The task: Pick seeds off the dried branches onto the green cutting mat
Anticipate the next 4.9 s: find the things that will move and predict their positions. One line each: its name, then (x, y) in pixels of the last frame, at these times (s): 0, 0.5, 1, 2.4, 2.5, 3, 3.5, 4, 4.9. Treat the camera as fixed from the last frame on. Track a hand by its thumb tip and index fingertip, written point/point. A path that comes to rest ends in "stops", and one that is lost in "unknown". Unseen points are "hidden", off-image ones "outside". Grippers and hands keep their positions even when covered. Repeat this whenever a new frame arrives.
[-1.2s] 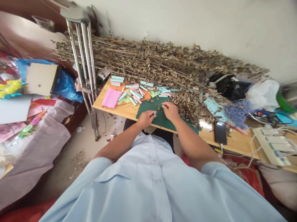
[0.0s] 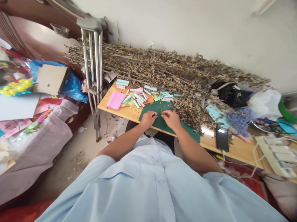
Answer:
dried leaf piece: (162, 114) (162, 120) (163, 120) (162, 122) (162, 122) (162, 122) (163, 123) (169, 122) (168, 122)
left hand: (156, 117)/(157, 117) (158, 114)/(157, 117) (155, 115)/(155, 114) (164, 120)/(162, 119) (165, 120)/(162, 119) (164, 120)/(162, 119) (165, 122)/(163, 120) (163, 120)/(163, 119) (168, 122)/(168, 122)
right hand: (163, 115)/(162, 113) (162, 121)/(162, 118) (163, 121)/(161, 118) (165, 121)/(162, 121) (164, 121)/(163, 122) (165, 121)/(163, 121) (166, 123)/(164, 123) (168, 121)/(169, 121) (168, 122)/(168, 121)

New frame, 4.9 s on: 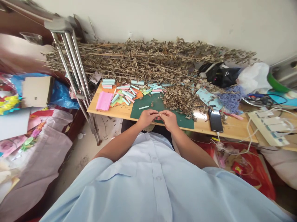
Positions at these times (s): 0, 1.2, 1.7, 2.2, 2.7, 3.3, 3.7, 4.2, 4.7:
light blue paper tube: (144, 108) (144, 108) (146, 107) (152, 111) (152, 114) stops
left hand: (159, 115)/(160, 115) (155, 114)/(156, 112) (145, 108)/(146, 108) (153, 112)/(155, 111) (154, 115)/(155, 114) stops

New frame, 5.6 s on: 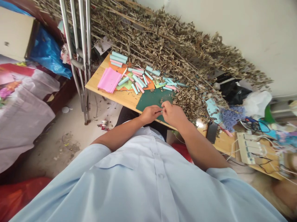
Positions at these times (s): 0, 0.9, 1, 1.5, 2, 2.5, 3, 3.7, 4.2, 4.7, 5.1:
right hand: (165, 111)/(162, 107) (165, 113)/(164, 113) (165, 112)/(163, 113) (165, 112)/(162, 113) (165, 113)/(163, 109) (164, 112)/(160, 112) (162, 111)/(164, 111) (162, 112)/(160, 108) (163, 111)/(162, 112) (162, 112)/(163, 111) (162, 112)/(163, 110)

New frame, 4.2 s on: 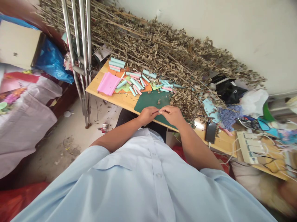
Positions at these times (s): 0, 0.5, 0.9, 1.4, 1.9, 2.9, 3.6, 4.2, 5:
right hand: (160, 112)/(159, 113) (159, 112)/(160, 111) (159, 112)/(160, 110) (163, 114)/(159, 112) (163, 113)/(159, 111) (164, 116)/(158, 113) (166, 114)/(162, 112) (165, 114)/(164, 111) (167, 117)/(161, 114)

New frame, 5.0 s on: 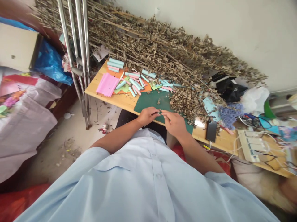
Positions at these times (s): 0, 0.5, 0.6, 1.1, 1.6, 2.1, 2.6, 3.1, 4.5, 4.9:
light blue paper tube: (157, 113) (157, 113) (157, 113) (157, 114) (157, 113) (152, 103) stops
small dried leaf clump: hidden hidden hidden hidden (159, 110) (159, 110) (160, 110) (160, 111) (156, 116) (157, 116)
left hand: (160, 115)/(160, 114) (159, 114)/(160, 114) (159, 114)/(160, 115) (159, 115)/(160, 115) (160, 115)/(160, 114) (154, 104)/(155, 102) (153, 105)/(153, 101) (153, 109)/(152, 107) (158, 114)/(155, 113) (159, 115)/(156, 113)
right hand: (167, 117)/(161, 114) (163, 121)/(157, 119) (164, 121)/(158, 119) (164, 120)/(158, 117) (166, 114)/(161, 111) (160, 113)/(159, 107) (160, 111)/(160, 109) (160, 112)/(161, 111) (158, 116)/(156, 115) (158, 114)/(157, 115)

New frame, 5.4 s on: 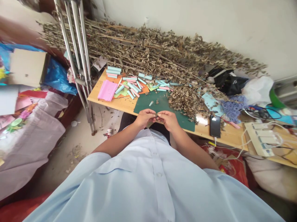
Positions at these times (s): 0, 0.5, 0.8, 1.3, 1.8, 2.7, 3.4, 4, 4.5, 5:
light blue paper tube: (151, 104) (151, 104) (151, 104) (151, 104) (156, 109) (158, 110) (158, 111) (157, 109) stops
small dried leaf clump: (156, 117) (145, 98) (150, 100) (147, 100) stops
left hand: (157, 116)/(155, 114) (145, 101)/(147, 99) (148, 101)/(151, 101) (146, 104)/(148, 100) (157, 110)/(157, 109) (159, 112)/(161, 111) (159, 113)/(161, 111) (160, 112)/(160, 112) stops
right hand: (158, 115)/(158, 114) (160, 112)/(160, 113) (160, 112)/(160, 113) (160, 112)/(160, 113) (163, 111)/(164, 111) (162, 111)/(159, 111) stops

